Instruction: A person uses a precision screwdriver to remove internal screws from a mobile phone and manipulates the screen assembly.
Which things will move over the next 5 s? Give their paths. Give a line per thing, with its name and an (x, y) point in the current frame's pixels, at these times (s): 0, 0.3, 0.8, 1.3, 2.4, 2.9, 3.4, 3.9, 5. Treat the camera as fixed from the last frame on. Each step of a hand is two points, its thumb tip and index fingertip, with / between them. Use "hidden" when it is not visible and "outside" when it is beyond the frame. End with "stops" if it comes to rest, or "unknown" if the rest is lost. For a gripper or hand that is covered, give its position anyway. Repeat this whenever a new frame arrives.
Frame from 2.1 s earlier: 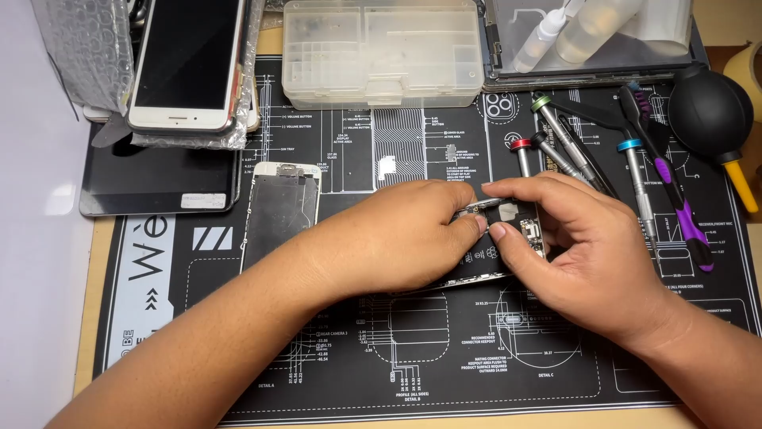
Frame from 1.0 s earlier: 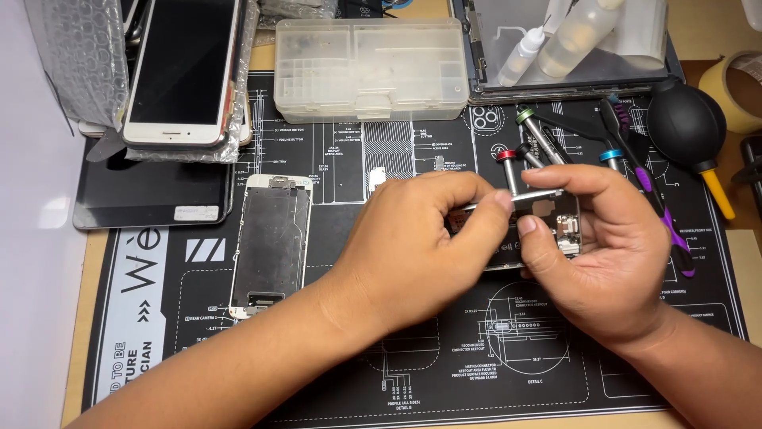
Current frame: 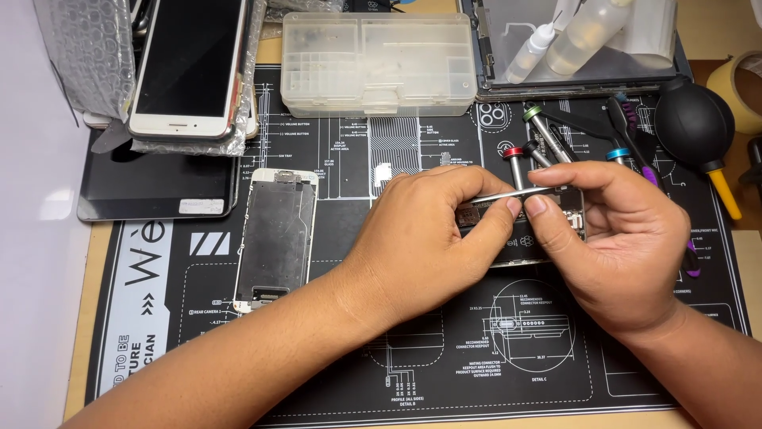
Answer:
left hand: (511, 206)/(513, 217) (510, 204)/(513, 218) (514, 203)/(519, 218) (514, 216)/(512, 223) (509, 210)/(505, 212) (516, 209)/(513, 206) (515, 214)/(513, 213) (513, 212)/(524, 206) (521, 216)/(517, 210)
right hand: (533, 199)/(542, 177) (533, 200)/(542, 181) (536, 204)/(544, 181) (544, 207)/(543, 189) (531, 211)/(543, 172) (534, 208)/(552, 182) (533, 211)/(551, 188) stops

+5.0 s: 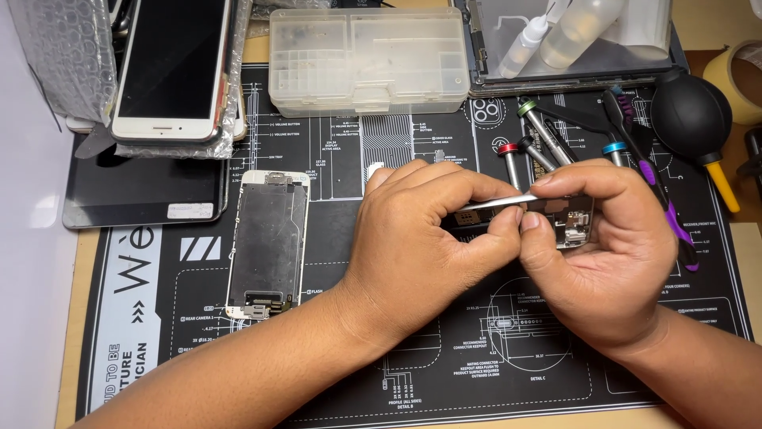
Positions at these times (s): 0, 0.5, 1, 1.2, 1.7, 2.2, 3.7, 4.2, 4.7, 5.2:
opened phone body with exposed battery: (508, 230) (510, 226) (508, 229) (510, 231) (512, 232) (499, 232) (436, 268) (437, 267) (432, 268) (428, 269)
silver precision screwdriver with red cap: (514, 176) (514, 176) (514, 176) (514, 176) (514, 176) (514, 176) (509, 180) (621, 190) (554, 217) (541, 221)
left hand: (515, 215)/(511, 209) (510, 210)/(521, 200) (511, 214)/(510, 209) (511, 217)/(509, 215) (513, 218)/(515, 209) (507, 219)/(505, 215) (466, 252)/(461, 251) (464, 247)/(464, 246) (462, 248)/(460, 250) (459, 247)/(456, 252)
right hand: (531, 210)/(547, 189) (532, 206)/(550, 183) (530, 211)/(547, 185) (533, 215)/(550, 186) (533, 213)/(552, 192) (520, 219)/(541, 170) (512, 204)/(524, 206) (567, 205)/(636, 159) (511, 241)/(642, 182) (507, 248)/(602, 202)

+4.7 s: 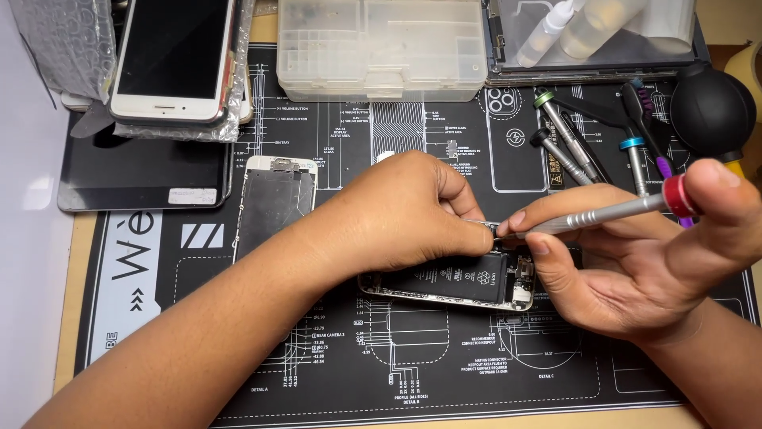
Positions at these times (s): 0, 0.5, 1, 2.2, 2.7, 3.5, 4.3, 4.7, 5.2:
silver precision screwdriver with red cap: (598, 216) (578, 219) (573, 222) (568, 225) (567, 226) (568, 223) (592, 213) (595, 210) (662, 204)
right hand: (534, 239)/(701, 181) (529, 247)/(647, 201) (530, 245)/(647, 201) (526, 242)/(634, 217) (524, 241)/(635, 219) (525, 246)/(637, 213) (533, 235)/(675, 194) (533, 237)/(680, 190) (608, 231)/(735, 226)

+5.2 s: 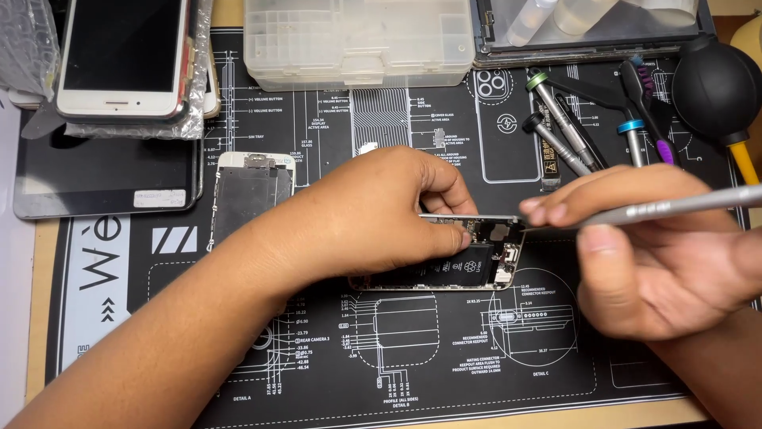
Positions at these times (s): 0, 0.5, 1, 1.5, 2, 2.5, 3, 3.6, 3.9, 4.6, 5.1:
opened phone body with exposed battery: (438, 253) (460, 202) (498, 94) (474, 138) (488, 145) (511, 154) (509, 153) stops
silver precision screwdriver with red cap: (667, 209) (581, 196) (606, 176) (670, 149) (742, 181) (740, 222) (733, 219) stops
left hand: (460, 239)/(469, 236) (486, 198)/(492, 130) (512, 158)/(515, 131) (493, 191)/(485, 143) (514, 204)/(501, 161) (522, 217)/(512, 180) (519, 215)/(512, 181) (518, 218)/(516, 170) (516, 219)/(515, 164) (517, 218)/(516, 171) (516, 213)/(516, 157)
right hand: (605, 227)/(755, 236) (544, 187)/(531, 213) (562, 177)/(559, 166) (666, 154)/(623, 129) (696, 178)/outside (640, 222)/outside (630, 215)/outside (627, 211)/outside (627, 215)/outside (626, 219)/outside (620, 216)/outside

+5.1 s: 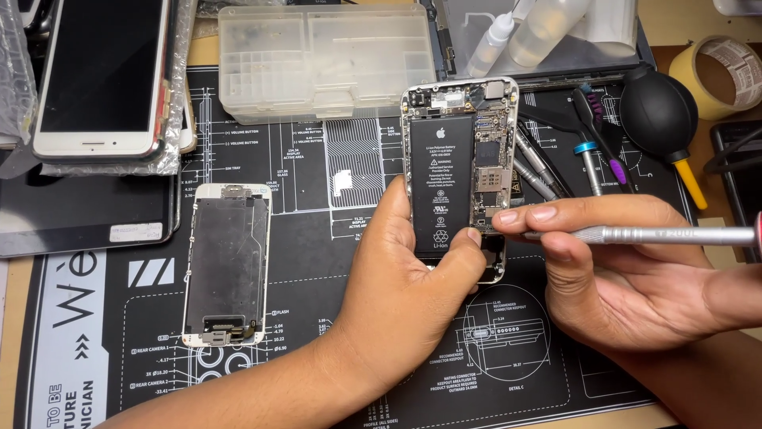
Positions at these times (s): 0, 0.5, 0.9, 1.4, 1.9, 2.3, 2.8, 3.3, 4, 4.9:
silver precision screwdriver with red cap: (641, 235) (635, 233) (632, 240) (628, 241) (626, 239) (624, 236) (614, 232) (598, 226) (582, 217) (565, 220)
left hand: (471, 232)/(469, 180) (469, 234)/(468, 189) (470, 231)/(469, 188) (470, 231)/(465, 198) (470, 229)/(466, 192) (466, 228)/(465, 187) (465, 230)/(466, 190) (462, 228)/(459, 193) (458, 229)/(448, 209) (454, 228)/(433, 223)
right hand: (563, 232)/(717, 265) (559, 229)/(719, 273) (557, 235)/(695, 249) (546, 236)/(573, 221) (537, 237)/(521, 223) (544, 232)/(530, 232) (550, 229)/(736, 297) (532, 225)/(722, 239) (518, 223)/(566, 168) (509, 229)/(651, 209)

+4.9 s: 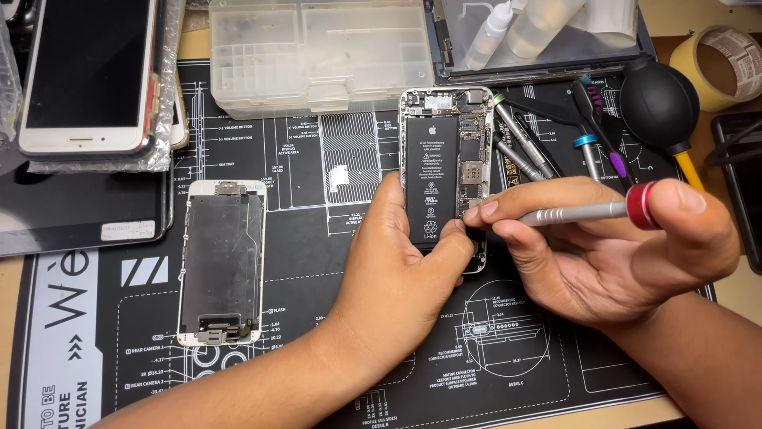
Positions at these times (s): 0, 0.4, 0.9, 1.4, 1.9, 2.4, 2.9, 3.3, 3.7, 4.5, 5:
opened phone body with exposed battery: (445, 181) (445, 182) (451, 177) (457, 181) (461, 181) (469, 175) (472, 182) (482, 186) (469, 213) (335, 102) (317, 50)
silver precision screwdriver with red cap: (566, 214) (550, 225) (604, 220) (672, 216) (604, 139) (559, 174) (557, 176) (565, 169) (537, 173) (578, 143) (550, 155)
left hand: (452, 224)/(431, 219) (454, 226)/(428, 220) (457, 220)/(452, 196) (476, 221)/(468, 178) (450, 214)/(464, 192) (454, 198)/(478, 177) (466, 198)/(493, 184) (467, 193)/(479, 190) (478, 220)/(454, 69) (341, 159)/(312, 50) (343, 109)/(290, 19)
right hand: (508, 224)/(656, 203) (544, 235)/(487, 221) (534, 223)/(590, 185) (591, 209)/(744, 264) (573, 154)/(567, 148) (511, 175)/(509, 179) (520, 177)/(516, 192) (532, 172)/(530, 201) (501, 185)/(499, 204) (561, 149)/(513, 149) (515, 166)/(496, 165)

